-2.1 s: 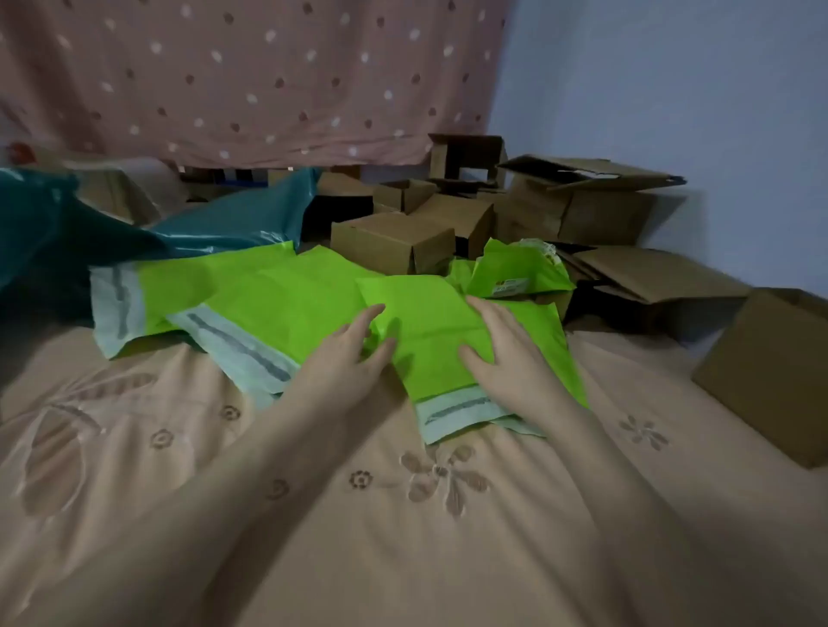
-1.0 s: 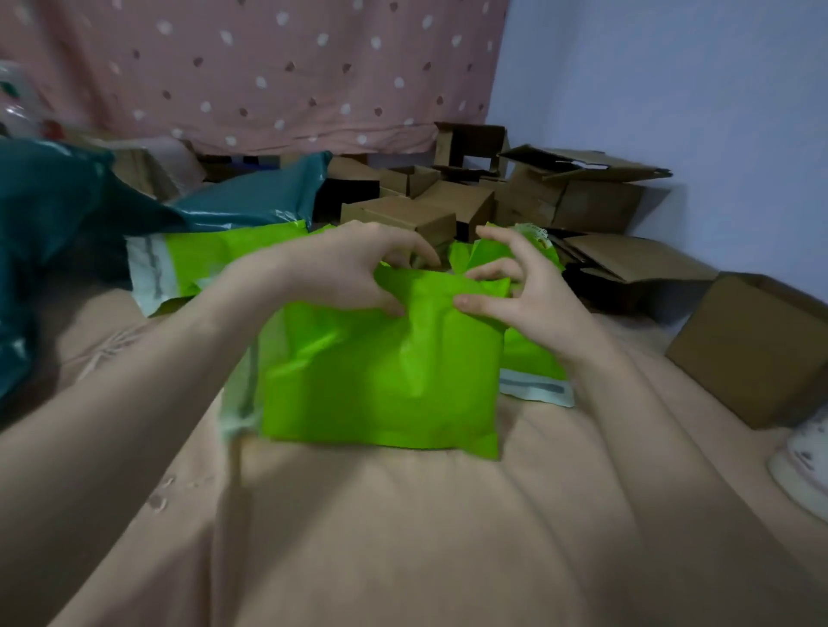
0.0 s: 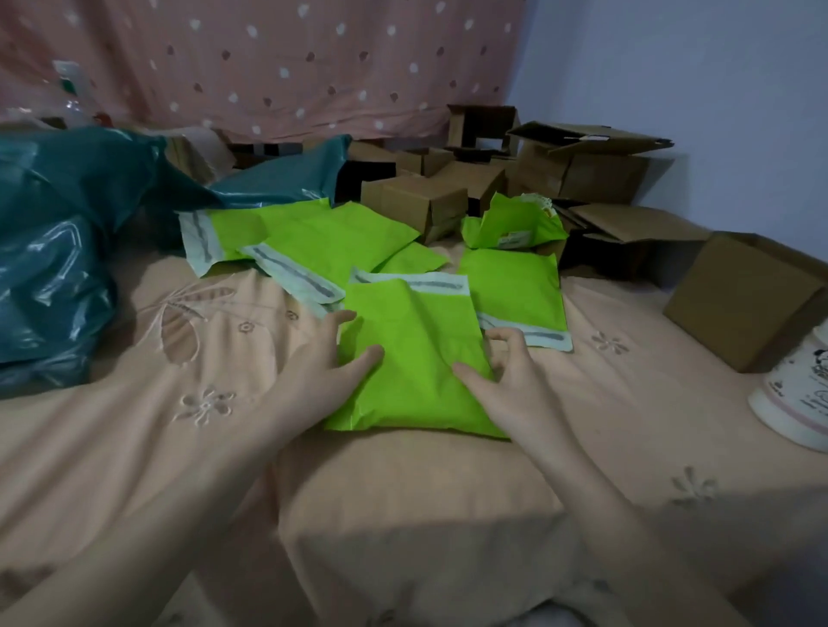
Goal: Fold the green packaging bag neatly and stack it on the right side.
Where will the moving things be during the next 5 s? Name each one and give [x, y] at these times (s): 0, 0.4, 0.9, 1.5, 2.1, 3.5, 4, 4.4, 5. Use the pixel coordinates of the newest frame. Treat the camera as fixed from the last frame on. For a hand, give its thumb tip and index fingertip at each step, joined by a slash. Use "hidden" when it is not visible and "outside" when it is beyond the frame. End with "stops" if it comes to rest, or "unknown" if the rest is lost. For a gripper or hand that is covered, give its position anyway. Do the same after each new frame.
green packaging bag: [414, 356] [412, 349] [414, 348] [412, 357] [417, 354] [422, 337] [423, 347] [426, 364] [425, 371]
left hand: [383, 348]/[358, 315] [419, 346]/[422, 336] [427, 354]/[422, 332] [397, 340]/[390, 307] [346, 314]/[341, 297] [388, 319]/[394, 311] [379, 330]/[391, 317] unknown
right hand: [438, 365]/[474, 339] [413, 351]/[417, 329] [420, 365]/[416, 332] [432, 342]/[435, 311] [471, 334]/[474, 317] [452, 334]/[459, 312] [470, 334]/[466, 312] [468, 337]/[463, 328] [521, 309]/[487, 332]

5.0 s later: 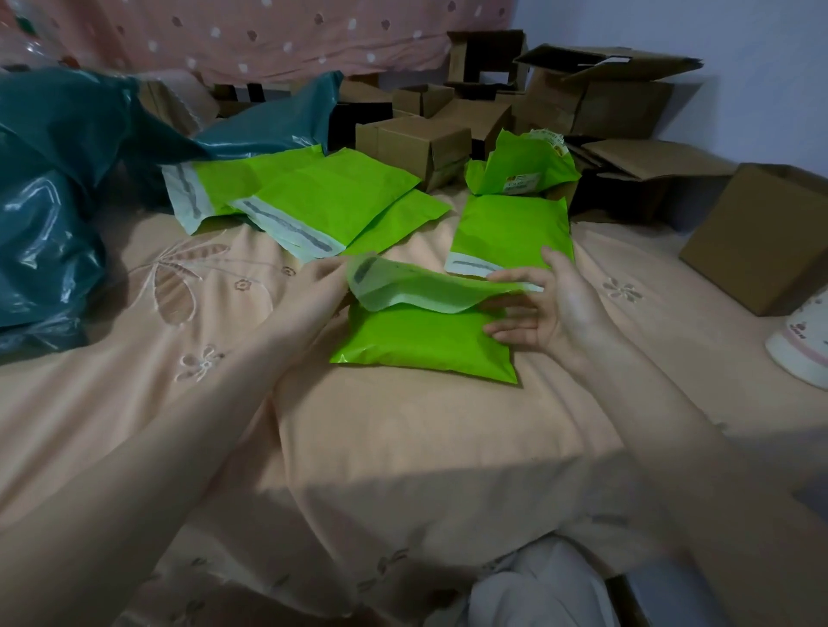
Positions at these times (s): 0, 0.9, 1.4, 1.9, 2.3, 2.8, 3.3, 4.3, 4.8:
green packaging bag: [430, 323] [426, 324] [426, 324] [423, 326] [436, 309] [442, 309] [447, 307] [449, 310] [451, 313]
left hand: [370, 269]/[380, 267] [362, 284]/[374, 286] [367, 295]/[371, 286] [370, 312]/[372, 297] [383, 299]/[368, 273] [350, 337]/[366, 302] [368, 341]/[375, 338] [413, 374]/[395, 306] [439, 388]/[422, 320]
right hand: [529, 255]/[493, 281] [483, 304]/[486, 308] [466, 327]/[477, 314] [472, 335]/[475, 319] [476, 320]/[491, 286] [406, 355]/[390, 317] [401, 362]/[386, 324] [436, 373]/[431, 319] [443, 390]/[444, 326]

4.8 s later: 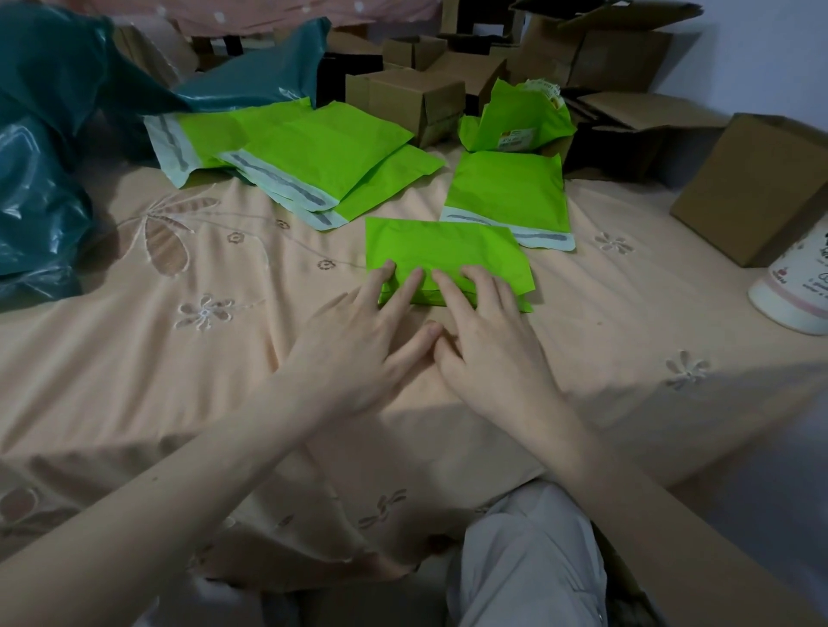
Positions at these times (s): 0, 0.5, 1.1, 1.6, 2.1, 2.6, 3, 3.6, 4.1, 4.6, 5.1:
green packaging bag: [448, 259] [445, 262] [455, 262] [466, 289] [538, 208] [632, 203] [647, 214] [642, 206] [659, 221] stops
green packaging bag: [508, 197] [508, 197] [508, 197] [508, 197] [508, 197] [508, 197] [508, 197] [508, 197] [513, 189] [511, 191] [501, 162]
left hand: [437, 328]/[418, 268] [435, 328]/[414, 271] [441, 321]/[410, 285] [443, 286]/[414, 268] [505, 206]/[459, 156] [611, 196]/[596, 164] [630, 212]/[617, 179] [610, 199]/[603, 179] [494, 238]/[492, 212] [467, 195]/[431, 167] [482, 123]/[502, 66]
right hand: [441, 332]/[441, 274] [467, 329]/[495, 285] [492, 300]/[507, 269] [470, 268]/[481, 244] [547, 206]/[581, 194] [659, 203]/[672, 176] [651, 217]/[663, 193] [635, 211]/[640, 186] [527, 247]/[523, 216] [537, 217]/[538, 233] [504, 45]/[476, 40]

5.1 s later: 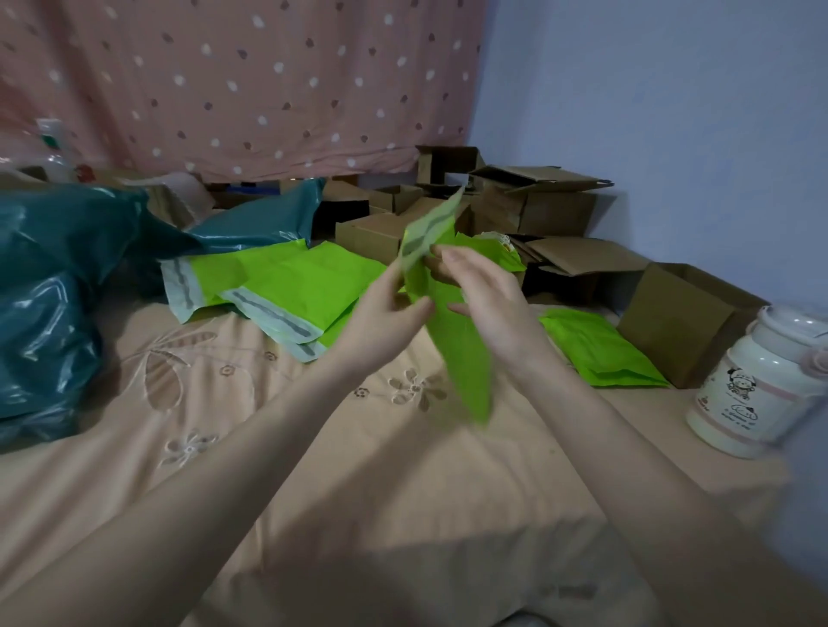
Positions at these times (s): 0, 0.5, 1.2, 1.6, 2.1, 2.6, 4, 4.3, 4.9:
green packaging bag: [453, 317] [410, 319] [429, 347] [421, 396] [427, 395] [424, 396] [426, 403] stops
left hand: [432, 296]/[444, 259] [371, 262]/[374, 259] [392, 332]/[354, 300] [395, 382]/[356, 335] [423, 393]/[424, 362] [423, 411]/[426, 382] [419, 373]/[408, 342] [377, 356]/[366, 333] [378, 386]/[350, 352]
right hand: [441, 253]/[421, 249] [455, 294]/[501, 251] [466, 326]/[471, 306] [450, 392]/[482, 351] [431, 393]/[434, 362] [433, 419]/[426, 385] [429, 366]/[436, 344] [467, 372]/[471, 349] [470, 402]/[490, 357]

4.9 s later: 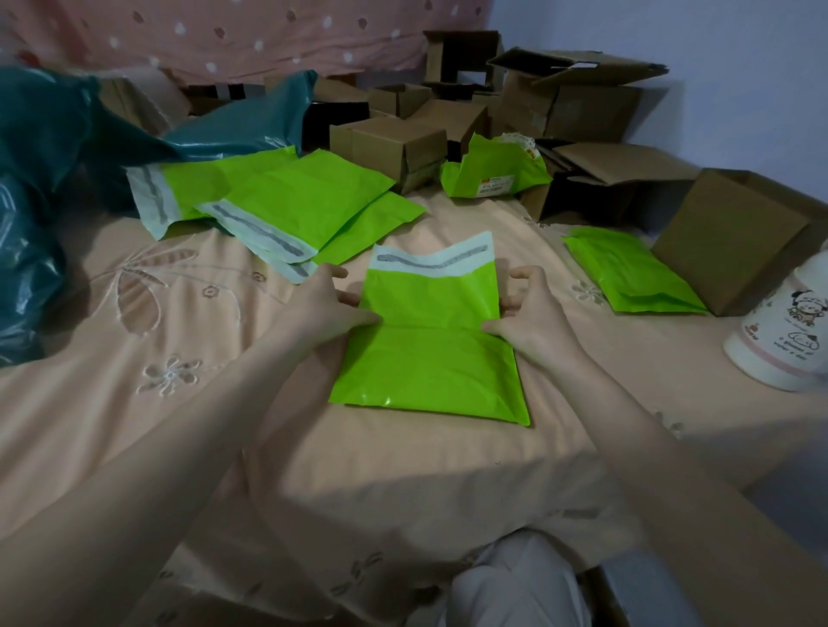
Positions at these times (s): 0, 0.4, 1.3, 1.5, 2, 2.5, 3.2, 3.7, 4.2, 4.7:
green packaging bag: [432, 331] [436, 300] [446, 290] [443, 312] [441, 320] [445, 333] [445, 320] [441, 319] [442, 317] [449, 315]
left hand: [381, 311]/[349, 273] [391, 294]/[392, 280] [402, 300]/[407, 276] [394, 292]/[402, 272] [376, 283]/[392, 276] [353, 306]/[397, 294] [407, 309]/[406, 278] [380, 304]/[350, 284] [387, 313]/[362, 285] [380, 332]/[393, 322]
right hand: [483, 329]/[507, 280] [489, 298]/[489, 274] [475, 306]/[481, 275] [482, 295]/[478, 288] [533, 270]/[502, 265] [496, 312]/[497, 285] [485, 329]/[490, 306] [485, 324]/[490, 306] [489, 328]/[490, 311] [499, 327]/[502, 308]

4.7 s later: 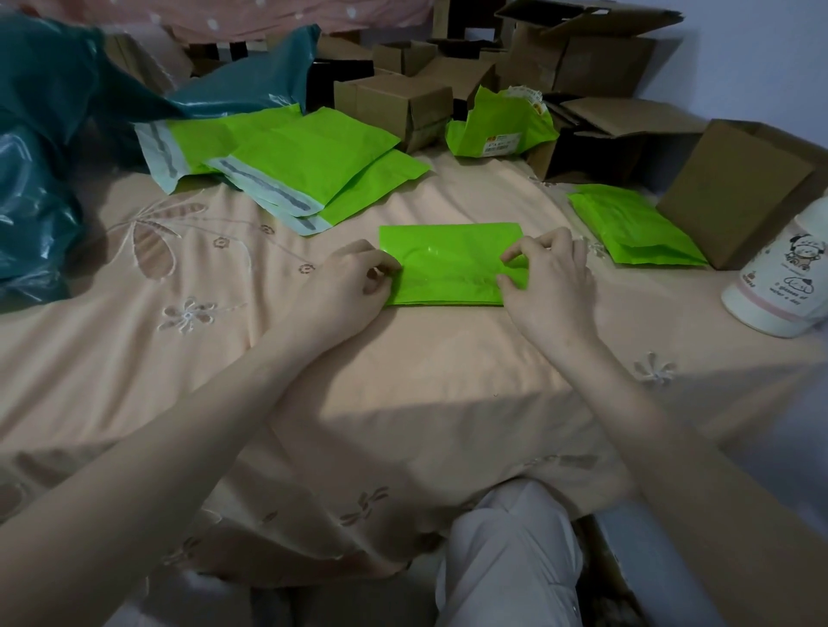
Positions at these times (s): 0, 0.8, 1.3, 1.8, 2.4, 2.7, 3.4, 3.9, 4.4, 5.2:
green packaging bag: [452, 264] [466, 247] [469, 246] [472, 248] [470, 248] [467, 249] [470, 256] [471, 264] [478, 277] [525, 222]
left hand: [385, 279]/[397, 270] [407, 298]/[413, 269] [422, 297]/[422, 260] [424, 291]/[423, 259] [424, 295]/[422, 261] [427, 292]/[423, 257] [432, 264]/[410, 251] [467, 250]/[454, 220] [467, 252]/[453, 213] [486, 225]/[445, 181]
right hand: [501, 276]/[504, 258] [411, 300]/[411, 273] [423, 296]/[427, 265] [464, 296]/[467, 262] [484, 296]/[489, 261] [493, 299]/[506, 261] [503, 257]/[515, 242] [470, 247]/[479, 226] [481, 237]/[490, 229] [552, 205]/[565, 194]

